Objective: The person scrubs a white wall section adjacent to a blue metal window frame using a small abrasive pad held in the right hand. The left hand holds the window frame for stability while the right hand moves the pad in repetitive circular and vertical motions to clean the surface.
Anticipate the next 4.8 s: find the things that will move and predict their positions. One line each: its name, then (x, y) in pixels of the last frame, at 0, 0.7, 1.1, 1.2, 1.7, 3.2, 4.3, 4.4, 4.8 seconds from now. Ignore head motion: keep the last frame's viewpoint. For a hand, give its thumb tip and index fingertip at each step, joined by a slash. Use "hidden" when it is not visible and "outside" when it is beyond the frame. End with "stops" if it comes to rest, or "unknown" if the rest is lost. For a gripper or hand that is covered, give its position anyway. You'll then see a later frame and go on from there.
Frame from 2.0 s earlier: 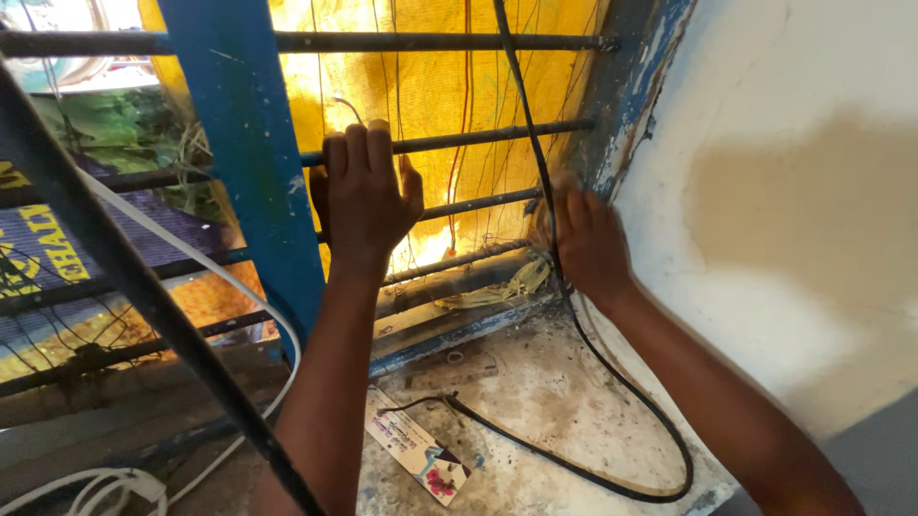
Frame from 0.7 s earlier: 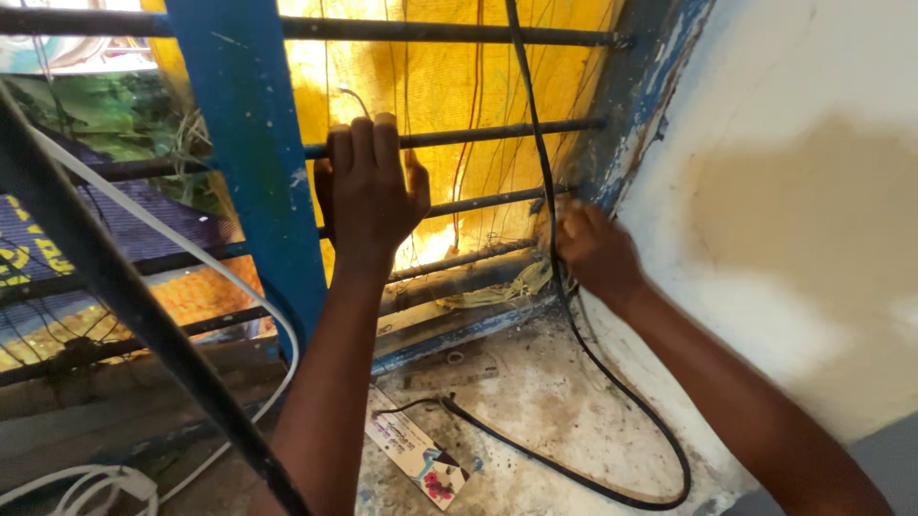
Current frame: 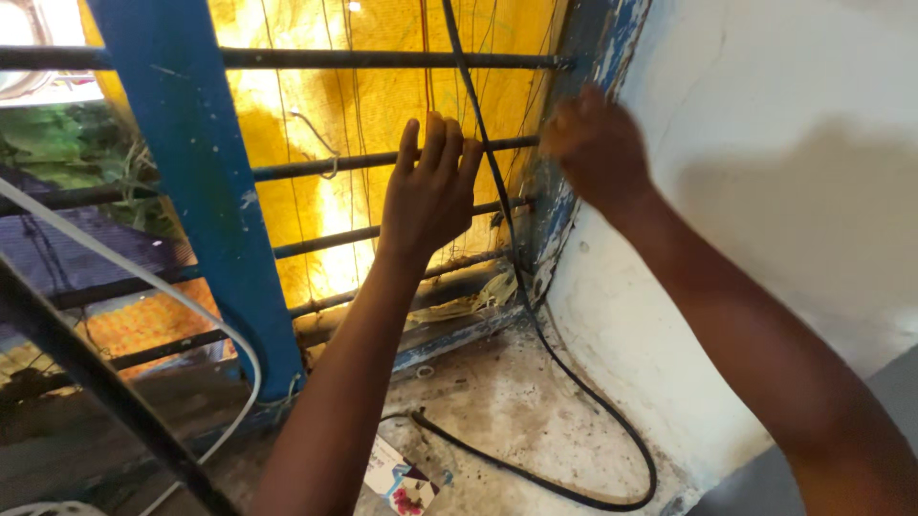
crumpled beige scrubbing pad: (554, 132) (596, 43) (604, 14) (591, 23) outside (563, 226) (554, 254) (552, 267) (553, 248)
left hand: (456, 172)/(462, 142) (468, 169)/(462, 140) (469, 153)/(459, 134) (468, 152)/(457, 136) (458, 152)/(456, 136) (459, 148)/(457, 144) (455, 154)/(465, 131) stops
right hand: (559, 140)/(563, 143) (587, 94)/(598, 89) (610, 55)/(608, 53) (606, 55)/(604, 53) (638, 7)/outside (548, 226)/(564, 224) (554, 261)/(568, 239) (550, 266)/(559, 254) (557, 256)/(565, 234)

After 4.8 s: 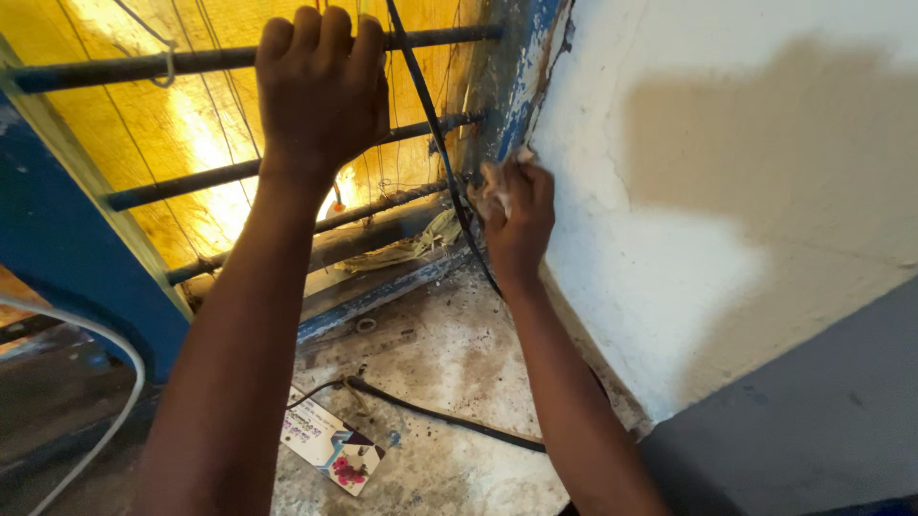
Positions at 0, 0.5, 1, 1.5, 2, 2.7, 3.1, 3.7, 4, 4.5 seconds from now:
crumpled beige scrubbing pad: (495, 185) (491, 200) (487, 205) (491, 205) (467, 178) (470, 173) (483, 85) (491, 71) (503, 39) (481, 91)
left hand: (356, 62)/(354, 55) (365, 63)/(359, 59) stops
right hand: (500, 194)/(508, 168) (494, 205)/(503, 175) (492, 208)/(499, 177) (493, 207)/(498, 184) (474, 159)/(463, 139) (476, 179)/(470, 160) (477, 104)/(483, 76) (483, 71)/(485, 72) (502, 50)/(508, 45) (494, 90)/(499, 91)

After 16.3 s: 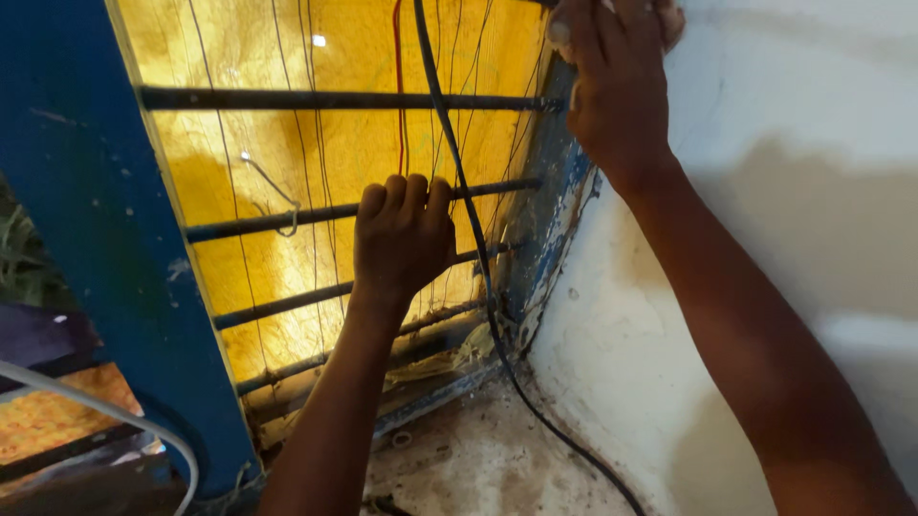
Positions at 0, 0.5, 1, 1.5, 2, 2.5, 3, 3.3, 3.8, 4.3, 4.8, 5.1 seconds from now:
crumpled beige scrubbing pad: (610, 26) (562, 62) (560, 124) (558, 180) (547, 166) (528, 231) (531, 210) (526, 249) (520, 261) (522, 275) (503, 268) (496, 253)
right hand: (587, 61)/(576, 2) (575, 79)/(569, 45) (605, 46)/(620, 38) (570, 208)/(590, 160) (558, 176)/(548, 139) (519, 248)/(517, 220) (527, 222)/(515, 204) (518, 263)/(516, 253) (527, 261)/(520, 255) (532, 284)/(522, 275) (506, 275)/(499, 267) (497, 259)/(492, 242)

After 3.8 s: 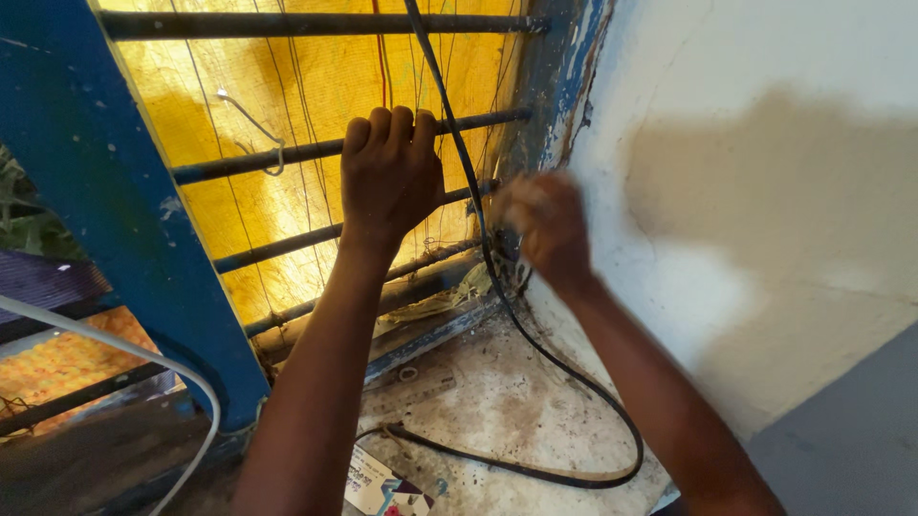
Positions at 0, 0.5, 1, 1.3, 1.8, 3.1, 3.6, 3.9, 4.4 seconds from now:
crumpled beige scrubbing pad: (514, 205) (516, 220) (497, 213) (489, 197) (504, 145) (479, 63) outside outside (477, 82)
left hand: (416, 149)/(418, 136) (416, 145)/(420, 134) (418, 143)/(420, 134) (418, 143)/(419, 124) (418, 144)/(421, 129) (417, 148)/(419, 134) (417, 149)/(420, 130) (417, 163)/(426, 123) (416, 179)/(430, 106)
right hand: (520, 204)/(514, 198) (527, 229)/(516, 220) (500, 219)/(492, 211) (490, 203)/(485, 186) (496, 158)/(497, 137) (491, 56)/(499, 3) outside outside (478, 85)/(475, 67)

